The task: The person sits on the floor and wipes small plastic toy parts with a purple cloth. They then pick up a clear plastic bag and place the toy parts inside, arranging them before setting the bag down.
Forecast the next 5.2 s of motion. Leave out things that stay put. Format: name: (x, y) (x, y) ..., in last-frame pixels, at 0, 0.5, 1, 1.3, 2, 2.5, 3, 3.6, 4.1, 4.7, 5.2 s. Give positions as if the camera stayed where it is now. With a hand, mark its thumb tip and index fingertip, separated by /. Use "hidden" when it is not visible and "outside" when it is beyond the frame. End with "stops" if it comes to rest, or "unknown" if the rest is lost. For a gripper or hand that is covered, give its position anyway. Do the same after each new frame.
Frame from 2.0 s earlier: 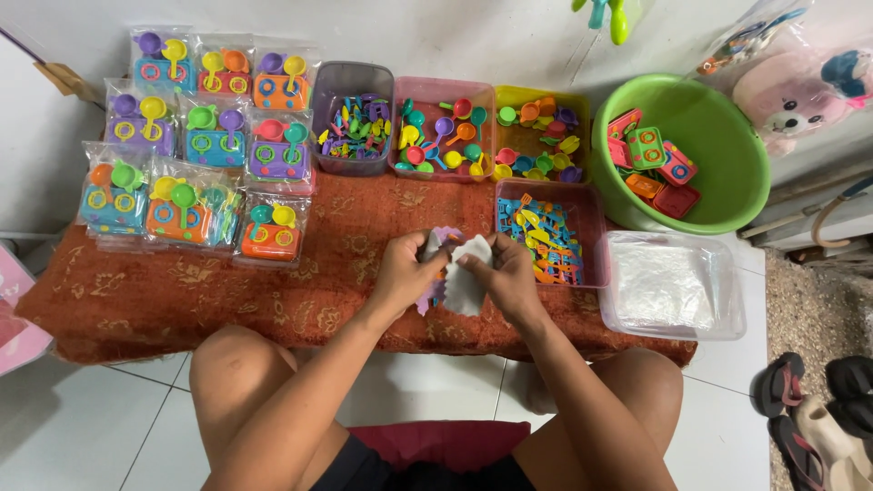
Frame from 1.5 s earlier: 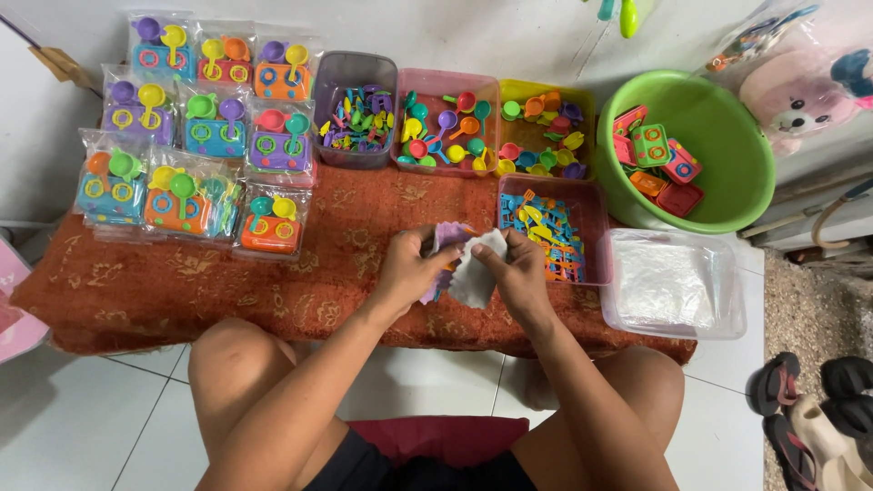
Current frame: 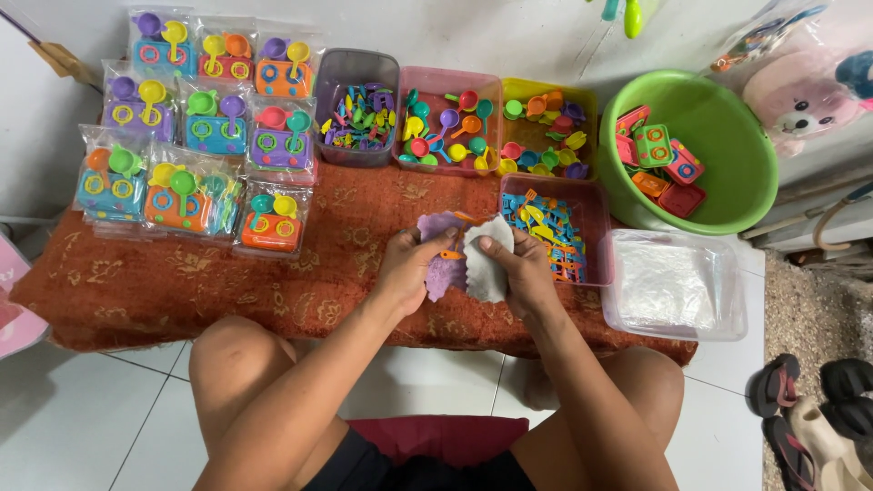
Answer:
purple cloth with white backing: (461, 256) (464, 259) (463, 254) (465, 249) (456, 241) (449, 235) (456, 250) (477, 247) (462, 263) (461, 271) (459, 271)
bunch of orange toy utensils: (453, 251) (456, 258) (452, 249) (461, 235) (449, 229) (441, 231) (443, 237) (468, 236) (449, 271) (457, 274) (457, 276)
left hand: (469, 228)/(461, 229) (474, 241)/(463, 250) (464, 228)/(443, 252) (458, 232)/(447, 252) (453, 231)/(442, 240) (448, 240)/(451, 245) (451, 247)/(443, 260) (467, 247)/(466, 242) (473, 241)/(449, 271) (464, 243)/(465, 247) (461, 241)/(460, 239)
right hand: (473, 240)/(480, 241) (478, 239)/(481, 246) (475, 236)/(479, 246) (455, 253)/(475, 242) (477, 242)/(501, 224) (456, 256)/(453, 252) (472, 250)/(484, 241) (517, 223)/(513, 231) (465, 248)/(471, 250) (478, 246)/(476, 249) (473, 246)/(466, 243)

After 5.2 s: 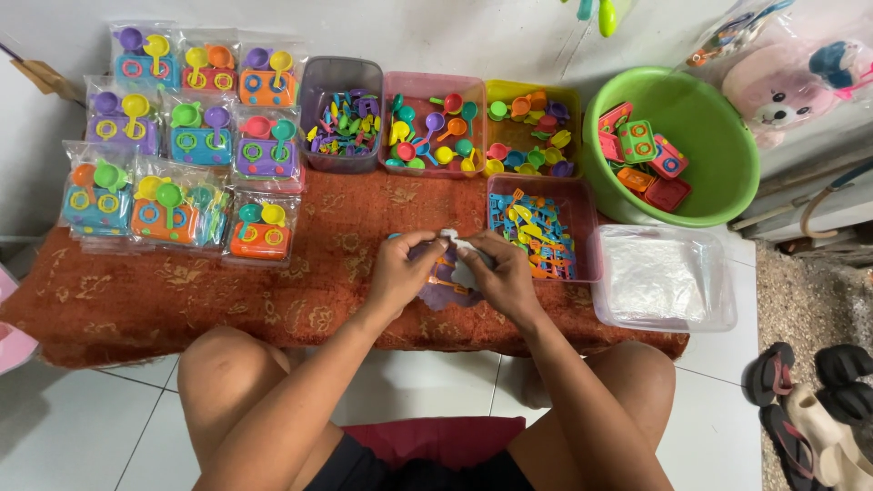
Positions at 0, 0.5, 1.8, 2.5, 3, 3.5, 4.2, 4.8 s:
purple cloth with white backing: (447, 271) (451, 261) (458, 264) (448, 264) (444, 264) (417, 242) (312, 210) (347, 246)
bunch of orange toy utensils: (446, 277) (462, 266) (465, 270) (447, 283) (451, 264) (449, 220) (475, 215) hidden
left hand: (449, 241)/(448, 240) (443, 235)/(445, 241) (454, 259)/(461, 241) (457, 253)/(450, 247) (441, 239)/(438, 226) (419, 226)/(415, 212) (272, 195)/(278, 184) (299, 229)/(309, 226)
right hand: (461, 246)/(454, 244) (482, 241)/(480, 238) (480, 237)/(482, 240) (465, 254)/(460, 243) (471, 244)/(470, 232) (427, 263)/(413, 241) (453, 222)/(454, 209) (401, 228)/(372, 226)

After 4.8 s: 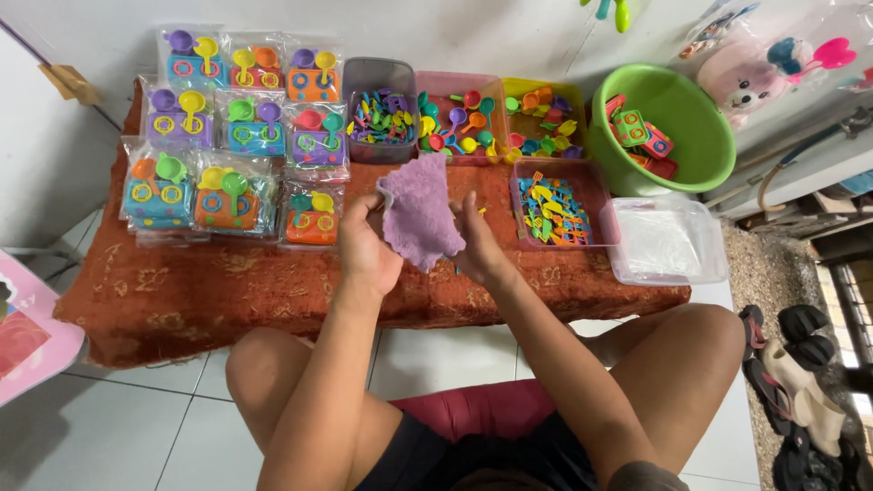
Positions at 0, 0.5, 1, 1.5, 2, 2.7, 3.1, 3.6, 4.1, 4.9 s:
purple cloth with white backing: (419, 210) (439, 174) (422, 244) (374, 188) (362, 206) (368, 204) (354, 210) (336, 209) (346, 207) (371, 249)
left hand: (381, 194)/(390, 191) (416, 188)/(431, 187) (415, 205)/(430, 203) (374, 154)/(389, 152) (361, 169)/(375, 166) (355, 182)/(369, 176) (347, 189)/(363, 182) (338, 184)/(355, 178) (338, 190)/(351, 181) (356, 239)/(366, 226)
right hand: (469, 190)/(429, 197) (462, 178)/(473, 157) (586, 175)/(589, 164) (556, 219)/(552, 194) (583, 180)/(583, 169) (591, 165)/(591, 157) (690, 135)/(693, 135) (725, 147)/(720, 158) (670, 176)/(671, 179) (618, 235)/(620, 237)

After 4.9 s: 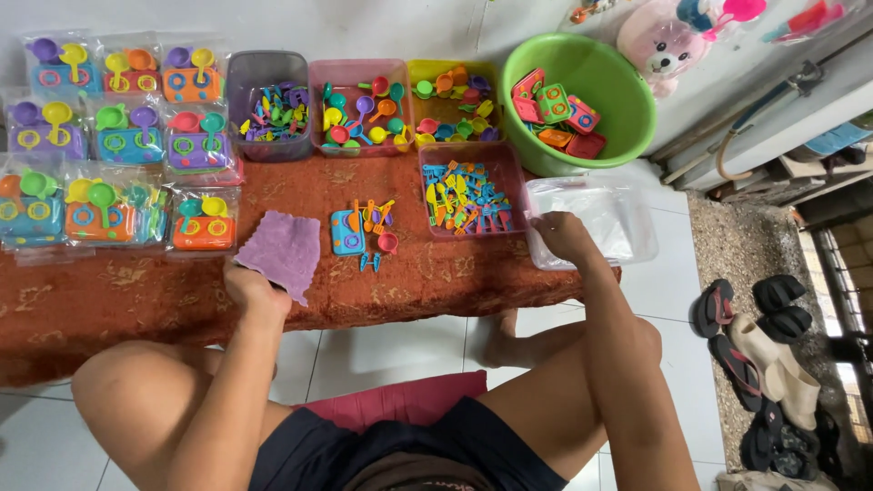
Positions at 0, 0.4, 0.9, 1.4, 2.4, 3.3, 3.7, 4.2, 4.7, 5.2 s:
clear plastic bag: (580, 225) (577, 223) (573, 223) (403, 286) (283, 266) (363, 238) (374, 245) (372, 254) (371, 254) (378, 259)
blue toy stove: (346, 232) (346, 232) (346, 232) (346, 232) (344, 231) (405, 164) (412, 151) (415, 167) (416, 185) (425, 200)
left hand: (224, 246)/(247, 230) (254, 273)/(235, 270) (276, 280)/(221, 267) (412, 351)/(390, 269) (278, 270)/(277, 266) (372, 210)/(372, 201) (388, 212)/(391, 204) (397, 225)/(402, 212) (399, 225)/(404, 210) (402, 233)/(406, 219)
right hand: (531, 221)/(539, 222) (559, 212)/(562, 209) (582, 196)/(583, 198) (402, 321)/(396, 318) (332, 249)/(348, 217) (415, 172)/(411, 169) (427, 161)/(422, 153) (432, 173)/(431, 167) (427, 182)/(432, 190) (424, 178)/(436, 189)

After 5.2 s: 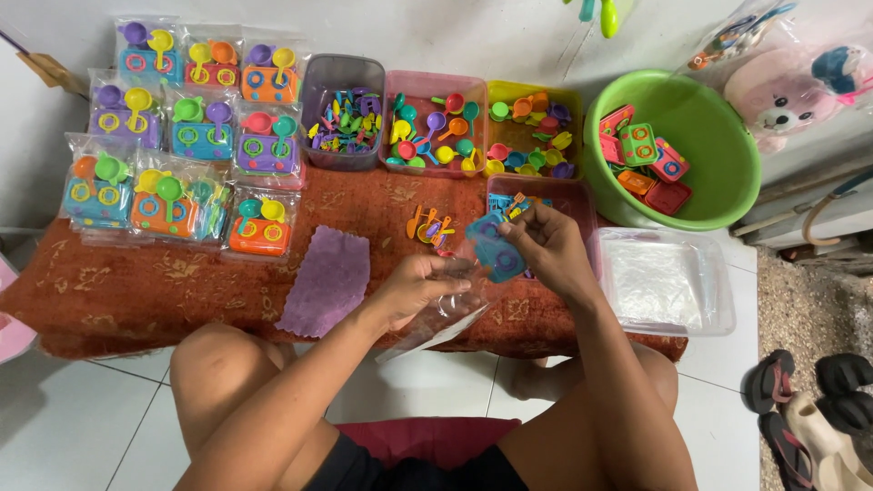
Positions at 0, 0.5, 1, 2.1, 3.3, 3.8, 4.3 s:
clear plastic bag: (439, 307) (443, 307) (446, 310) (447, 313) (447, 283) stops
blue toy stove: (496, 247) (503, 258) (511, 264) (491, 256) (441, 207) (453, 234) (451, 245)
left hand: (470, 285)/(474, 266) (474, 289)/(479, 268) (478, 292)/(486, 273) (484, 273)/(486, 253) (420, 223)/(424, 212) (443, 231)/(450, 222) (441, 221)/(454, 229)
right hand: (503, 229)/(514, 242) (511, 241)/(506, 218) (513, 235)/(510, 223) (495, 257)/(495, 233) (466, 264)/(469, 251) (483, 235)/(480, 218) (477, 239)/(473, 223)

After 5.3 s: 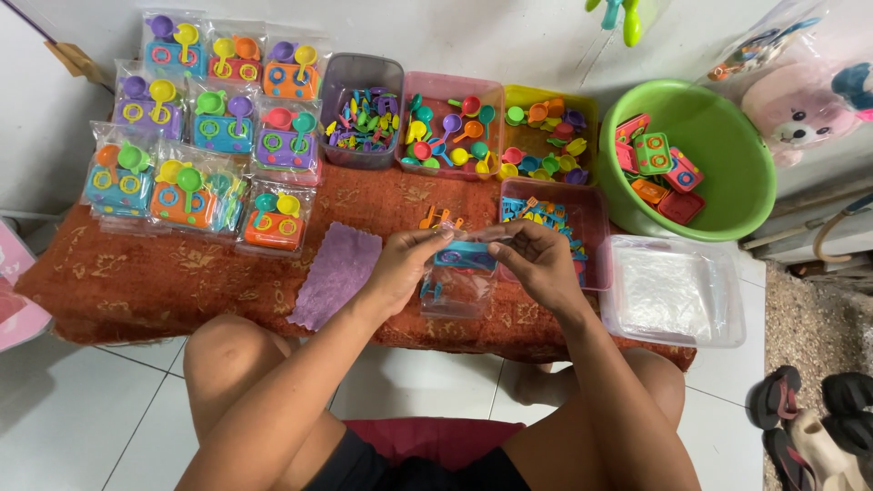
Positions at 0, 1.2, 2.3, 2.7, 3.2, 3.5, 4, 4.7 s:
clear plastic bag: (458, 276) (461, 274) (471, 330) (467, 362) (467, 364) (460, 349) (418, 369) (355, 297)
blue toy stove: (464, 255) (468, 256) (473, 320) (471, 366) (472, 369) (463, 357) (406, 388) (356, 341)
left hand: (459, 230)/(466, 227) (464, 223)/(479, 219) (474, 351)/(478, 322) (456, 392)/(453, 342) (443, 382)/(442, 363) (429, 372)/(429, 353) (430, 394)/(424, 358) (353, 342)/(355, 331)
right hand: (486, 246)/(483, 231) (484, 251)/(482, 244) (494, 294)/(492, 295) (482, 380)/(489, 386) (519, 386)/(512, 395) (515, 371)/(506, 383) (451, 367)/(453, 369) (427, 305)/(432, 290)

